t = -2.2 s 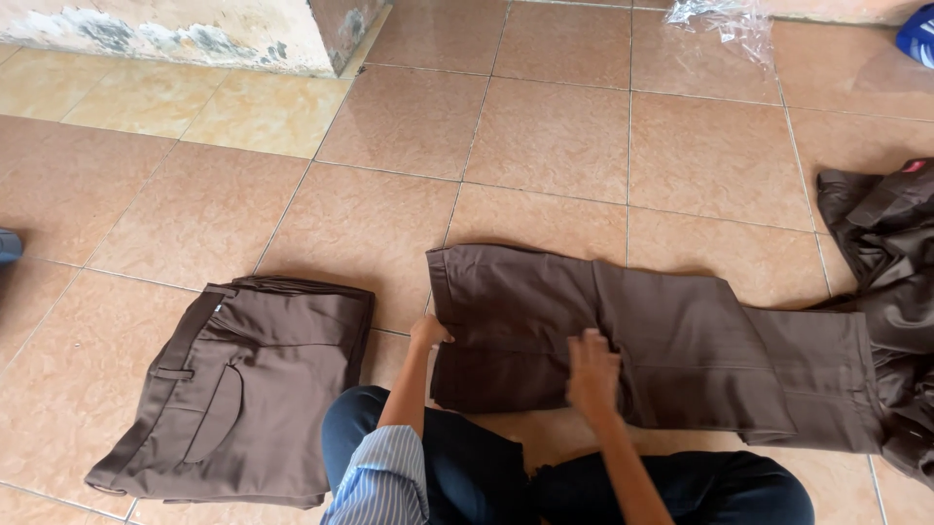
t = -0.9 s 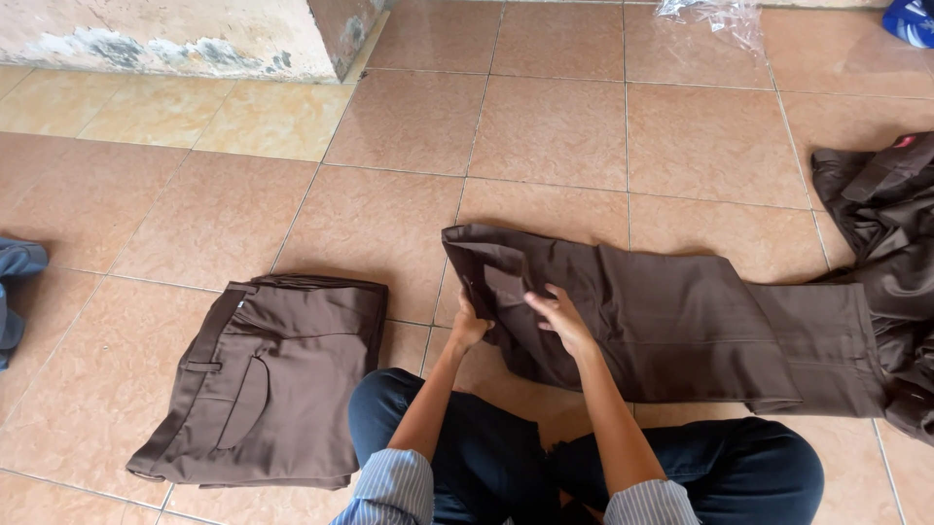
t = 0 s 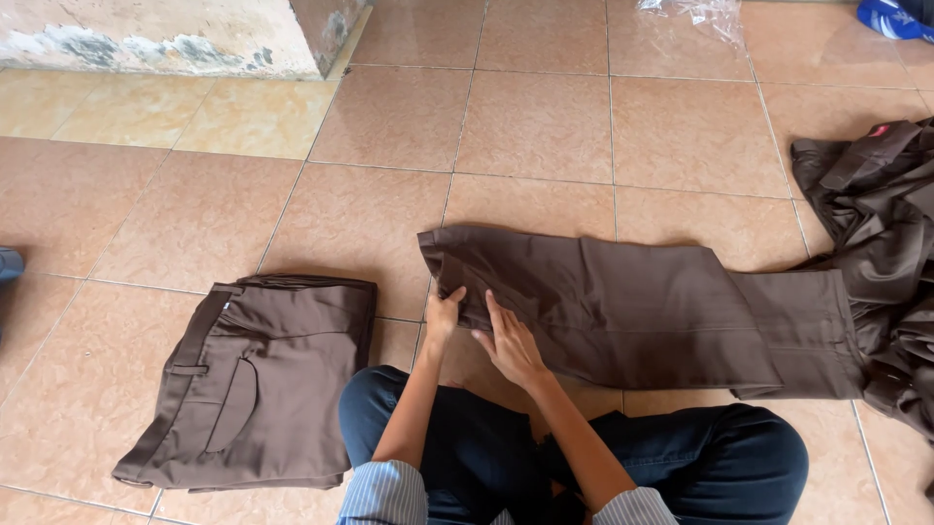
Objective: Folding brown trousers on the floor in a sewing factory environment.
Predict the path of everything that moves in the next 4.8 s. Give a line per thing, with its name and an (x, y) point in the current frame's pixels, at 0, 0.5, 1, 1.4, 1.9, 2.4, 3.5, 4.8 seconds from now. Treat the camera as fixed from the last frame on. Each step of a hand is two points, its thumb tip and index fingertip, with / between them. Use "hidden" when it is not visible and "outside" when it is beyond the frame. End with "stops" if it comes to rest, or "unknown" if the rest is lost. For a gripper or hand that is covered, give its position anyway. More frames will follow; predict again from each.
brown trousers: (630, 314) (619, 314) (610, 303) (589, 312) (564, 314) (547, 310) (533, 315) (598, 318)
left hand: (467, 284)/(450, 279) (475, 284)/(468, 303) (435, 270)/(435, 290) (513, 309)/(497, 320) (456, 328)/(424, 340) (554, 365)/(557, 309) (597, 372)/(595, 322) (401, 319)/(366, 340)
right hand: (482, 330)/(487, 293) (489, 319)/(475, 292) (565, 313)/(561, 300) (527, 346)/(521, 336) (582, 354)/(594, 326) (575, 331)/(577, 324) (673, 331)/(691, 331) (885, 320)/(904, 322)

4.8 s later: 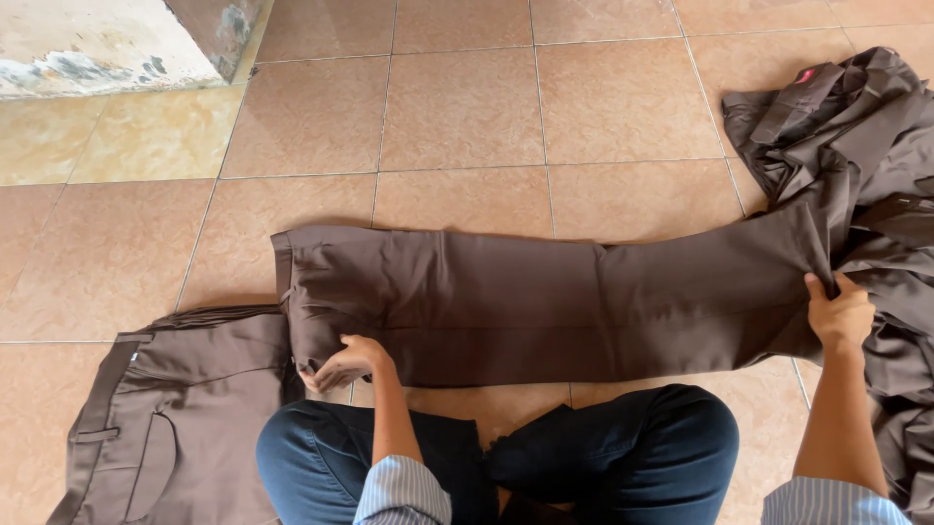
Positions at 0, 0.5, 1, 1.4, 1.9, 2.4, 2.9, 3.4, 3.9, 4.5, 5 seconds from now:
brown trousers: (540, 309) (530, 309) (495, 308) (474, 309) (466, 311) (466, 315) (494, 317) (477, 315) stops
left hand: (342, 335)/(305, 363) (538, 352)/(513, 313) (539, 352)/(516, 317) (559, 282)/(564, 286) (550, 302)/(528, 288) (548, 339)/(537, 306) (604, 342)/(600, 321) (506, 306)/(480, 293) (474, 328)/(457, 312) (500, 344)/(502, 330) (390, 293)/(400, 307)
right hand: (810, 277)/(828, 277) (769, 282)/(781, 281) (657, 277)/(669, 270) (573, 310)/(578, 297) (597, 302)/(617, 283) (651, 316)/(663, 315) (622, 272)/(633, 265) (546, 297)/(557, 294) (576, 333)/(606, 334) (511, 291)/(540, 279) (434, 292)/(442, 287)

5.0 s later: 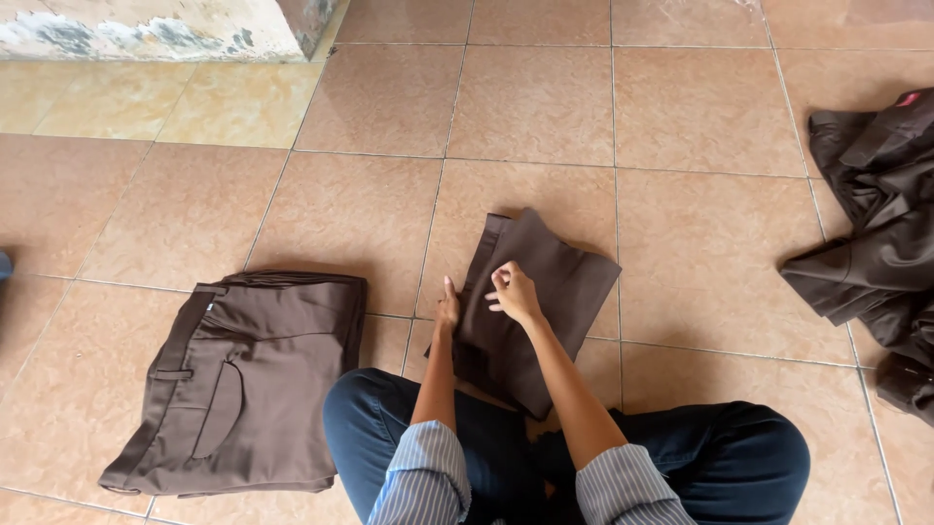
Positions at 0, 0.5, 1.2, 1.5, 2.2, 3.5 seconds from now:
brown trousers: (531, 309) (532, 316) (578, 330) (590, 314) (550, 327) (242, 377)
left hand: (447, 274)/(452, 289) (487, 306)/(465, 302) (514, 295)/(511, 285) (506, 267)/(527, 281) (525, 308)/(504, 285) (207, 440)/(182, 488)
right hand: (494, 276)/(501, 272) (554, 320)/(585, 331) (575, 337)/(590, 313) (520, 329)/(538, 289) (568, 324)/(590, 334) (422, 301)/(417, 292)

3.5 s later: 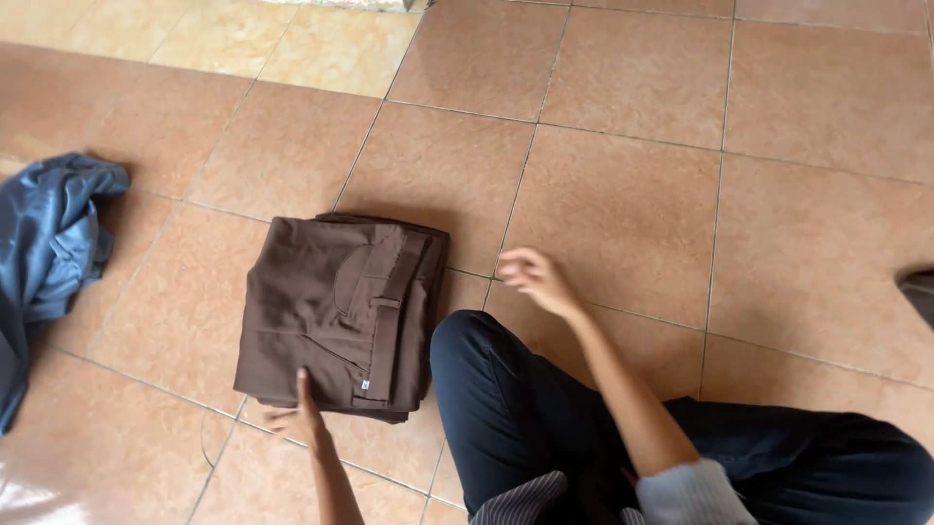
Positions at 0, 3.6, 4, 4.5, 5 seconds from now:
left hand: (298, 363)/(271, 401) (633, 341)/(625, 330) (621, 332)/(620, 323) (613, 334)/(613, 325) (622, 336)/(617, 328)

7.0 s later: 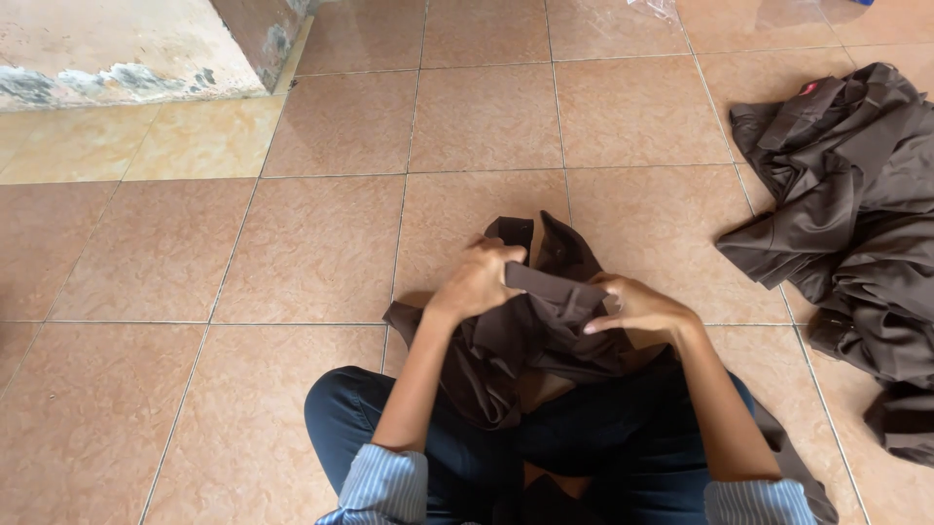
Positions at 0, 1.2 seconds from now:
brown trousers: (518, 321) (553, 240)
left hand: (527, 296)/(520, 279) (602, 91)/(563, 106)
right hand: (582, 334)/(577, 297) (591, 122)/(631, 64)

